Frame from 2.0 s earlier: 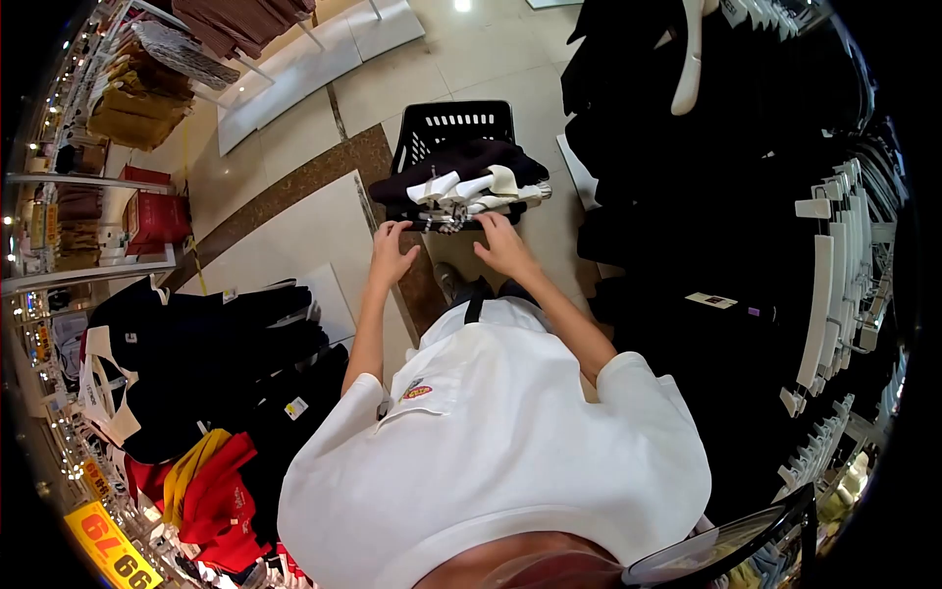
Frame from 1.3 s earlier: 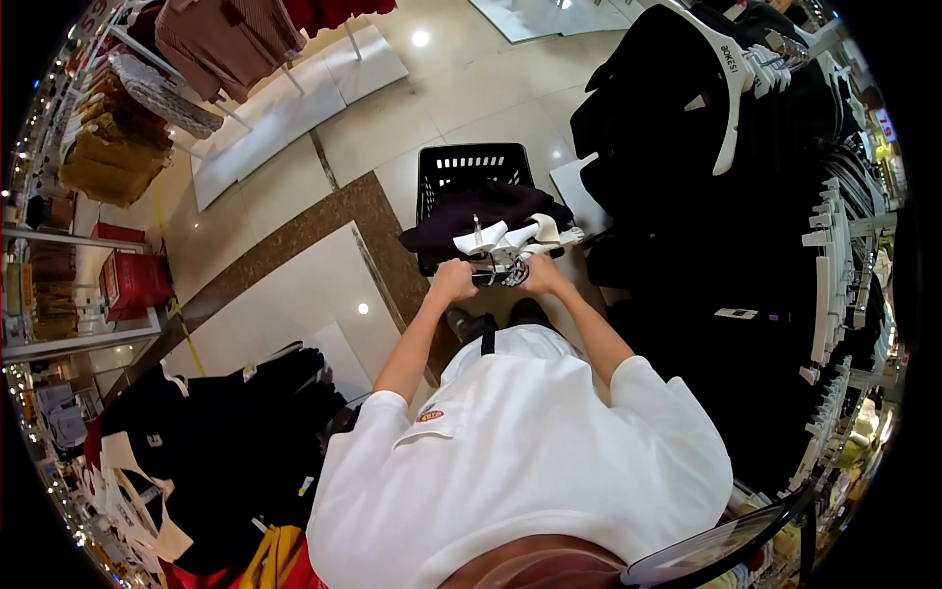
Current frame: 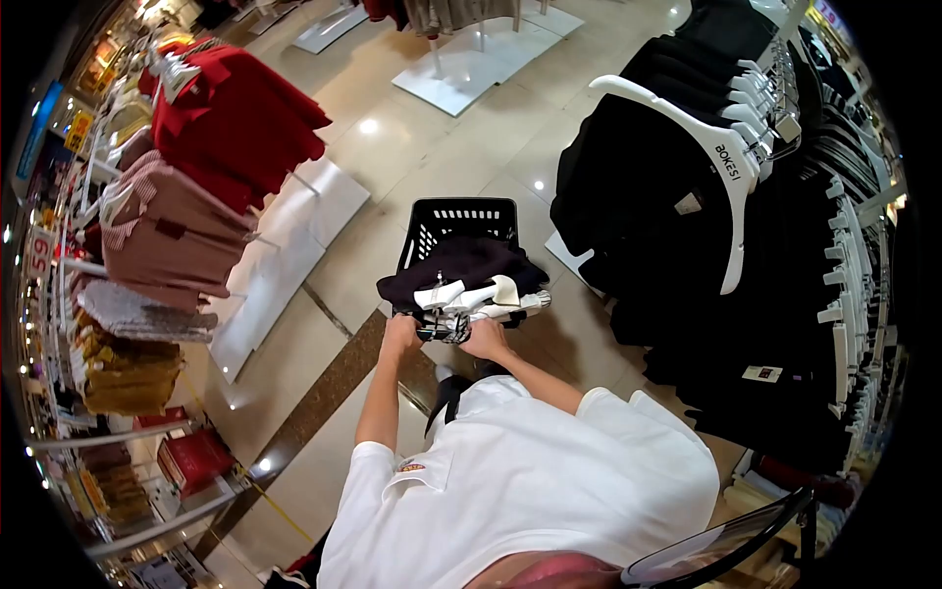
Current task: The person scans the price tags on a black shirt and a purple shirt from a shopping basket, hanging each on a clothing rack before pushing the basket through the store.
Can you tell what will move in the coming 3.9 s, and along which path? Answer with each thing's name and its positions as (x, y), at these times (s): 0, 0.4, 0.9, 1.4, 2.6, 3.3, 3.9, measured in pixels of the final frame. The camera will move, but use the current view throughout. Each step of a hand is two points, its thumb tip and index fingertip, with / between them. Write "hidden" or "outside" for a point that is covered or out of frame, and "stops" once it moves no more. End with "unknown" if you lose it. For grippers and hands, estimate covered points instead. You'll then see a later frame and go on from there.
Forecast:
black shopping basket cart: (461, 256) (457, 213) (471, 162) (496, 127) (555, 77) (584, 61) (614, 66)
left hand: (421, 338)/(419, 329) (399, 281)/(403, 274) (407, 200)/(411, 197) (438, 153)/(440, 151) (501, 81)/(504, 84) (544, 64)/(545, 66) (575, 61)/(575, 64)
right hand: (460, 340)/(470, 334) (439, 291)/(448, 287) (436, 218)/(448, 218) (459, 169)/(471, 173) (520, 93)/(528, 100) (557, 72)/(565, 78) (590, 70)/(596, 77)

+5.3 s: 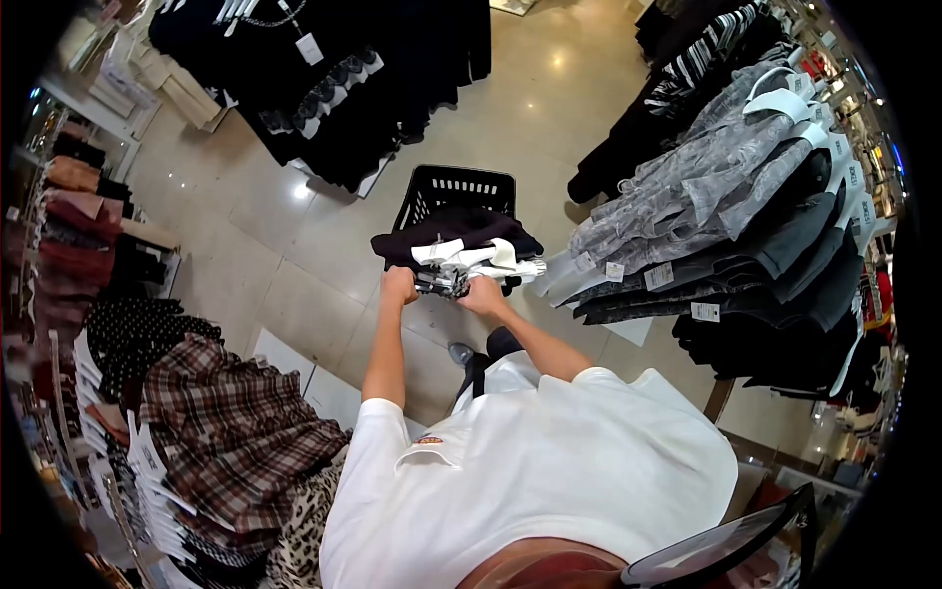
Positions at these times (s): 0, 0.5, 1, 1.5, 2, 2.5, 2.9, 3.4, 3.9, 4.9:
black shopping basket cart: (458, 222) (462, 177) (480, 133) (502, 93) (524, 58) (546, 43) (562, 33) (570, 23) (570, 15) (570, 4)
left hand: (408, 291)/(412, 281) (398, 236)/(403, 228) (393, 177)/(399, 176) (421, 120)/(426, 119) (466, 74)/(468, 73) (508, 58)/(508, 60) (528, 51)/(526, 52) (541, 45)/(538, 45) (548, 32)/(546, 34) (548, 17)/(549, 19)
right hand: (458, 299)/(469, 292) (441, 248)/(451, 247) (429, 192)/(439, 198) (453, 133)/(461, 137) (489, 91)/(496, 96) (534, 72)/(543, 77) (558, 59)/(566, 63) (574, 45)/(578, 49) (577, 39)/(582, 42) (573, 23)/(579, 27)

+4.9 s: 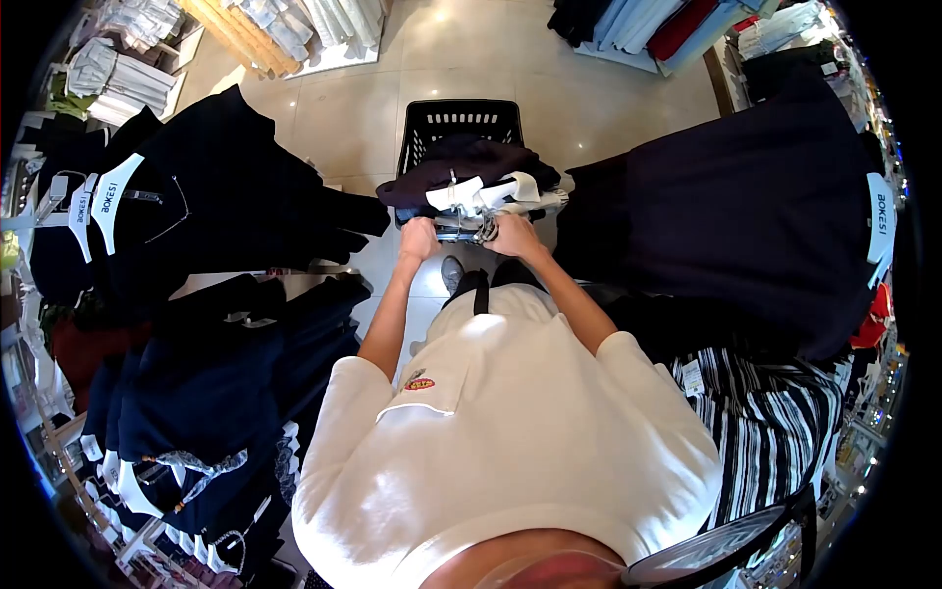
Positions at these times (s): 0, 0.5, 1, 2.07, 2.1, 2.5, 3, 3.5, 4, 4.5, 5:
black shopping basket cart: (461, 159) (475, 155) (475, 154) (486, 195) stops
dark purple shirt on white hanger: (465, 163) (466, 165) (461, 165) (466, 141) (466, 141) (471, 121) (511, 115) (511, 87) (472, 41) (486, 48) (458, 70)
left hand: (432, 236)/(434, 228) (439, 244)/(436, 225) (442, 248)/(431, 224) (429, 193)/(422, 171) (430, 194)/(423, 172) (405, 155)/(390, 122) (458, 57)/(432, 49) (446, 20)/(417, 19) outside outside outside
right hand: (485, 244)/(498, 230) (499, 179)/(491, 165) (490, 180)/(473, 179) (505, 142)/(497, 125) (504, 141)/(496, 123) (523, 101)/(517, 81) (583, 60)/(577, 35) (651, 81)/(646, 64) (539, 149)/(532, 121) unknown

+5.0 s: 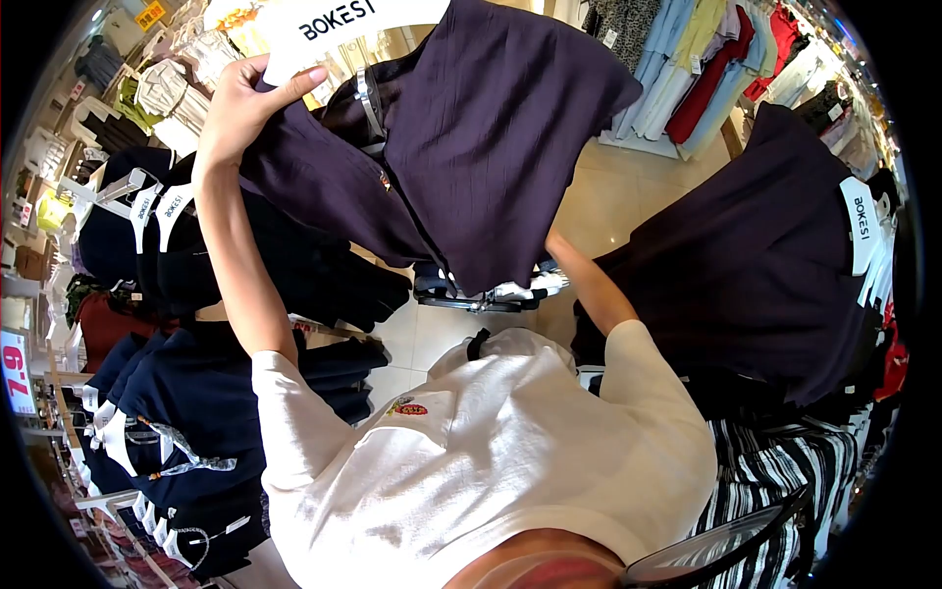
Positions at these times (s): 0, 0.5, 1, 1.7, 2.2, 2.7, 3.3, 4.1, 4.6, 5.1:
dark purple shirt on white hanger: (449, 155) (420, 152) (500, 172) (543, 186) (532, 190) (527, 198) (516, 201) (500, 196) (484, 195) (478, 182)
left hand: (319, 77)/(310, 75) (288, 106)/(282, 115) (433, 169)/(421, 162) (538, 270)/(538, 221) (507, 244)/(506, 228) (497, 230)/(500, 215) (493, 226)/(496, 210) (469, 208)/(479, 197) (448, 193)/(465, 187) (442, 169)/(452, 165)
right hand: (501, 251)/(493, 218) (555, 186)/(551, 174) (592, 158)/(584, 125) (562, 147)/(536, 143) (532, 167)/(509, 175) (548, 184)/(529, 186) (522, 219)/(525, 191) (491, 259)/(544, 191) (517, 244)/(546, 194) (581, 357)/(580, 356)

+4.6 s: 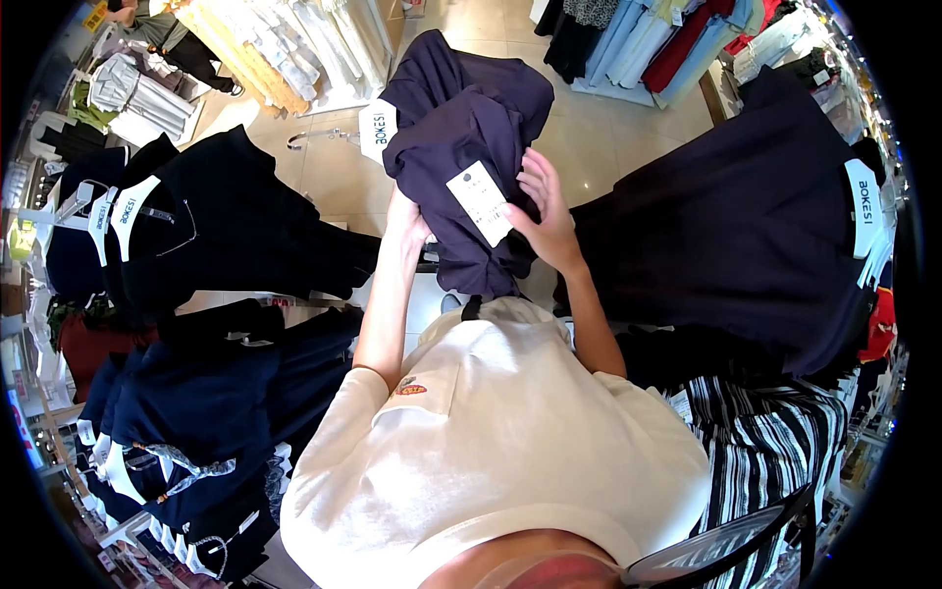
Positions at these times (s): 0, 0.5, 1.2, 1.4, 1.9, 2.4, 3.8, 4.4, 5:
black handheld barcode scanner: hidden hidden hidden hidden (581, 337) (584, 291) (531, 244) stops
left hand: (421, 157)/(439, 148) (413, 131)/(424, 124) (424, 126)/(443, 124) (420, 129)/(439, 127) (421, 130)/(437, 127) (421, 131)/(437, 127) (421, 136)/(438, 133) stops
right hand: (503, 209)/(532, 153) (570, 317)/(569, 315) (555, 340)/(551, 327) (558, 340)/(554, 325) (577, 349)/(566, 323) (602, 317)/(605, 290) (519, 279)/(527, 280) stops

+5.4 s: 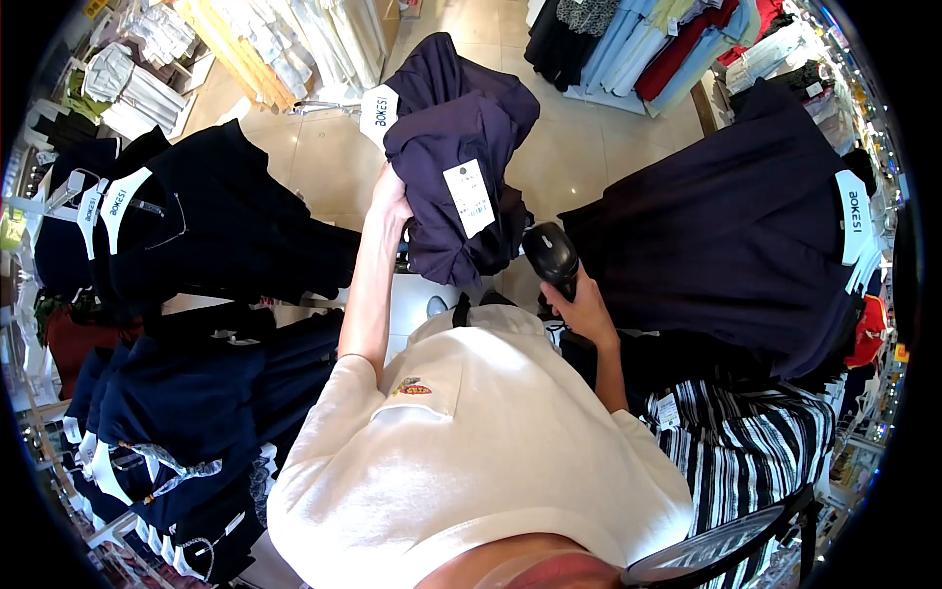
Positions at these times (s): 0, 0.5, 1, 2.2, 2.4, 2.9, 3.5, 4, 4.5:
dark purple shirt on white hanger: (455, 153) (458, 153) (457, 155) (522, 163) (546, 183) (608, 264) (616, 328) (621, 353) (624, 358)
black handheld barcode scanner: (553, 258) (567, 358) (564, 352) hidden hidden hidden hidden hidden hidden
left hand: (416, 143)/(428, 139) (418, 141)/(431, 137) (415, 143)/(432, 141) (430, 129)/(461, 120) (455, 151)/(483, 142) (520, 249)/(538, 232) (567, 325)/(578, 292) (567, 368)/(592, 354) (583, 343)/(591, 322)
right hand: (545, 289)/(557, 252) (567, 382)/(564, 375) (557, 369)/(547, 327) (533, 272)/(559, 234) (522, 286)/(555, 254) (590, 392)/(609, 383) (598, 376)/(608, 358) (595, 374)/(614, 351) (613, 411)/(631, 393)

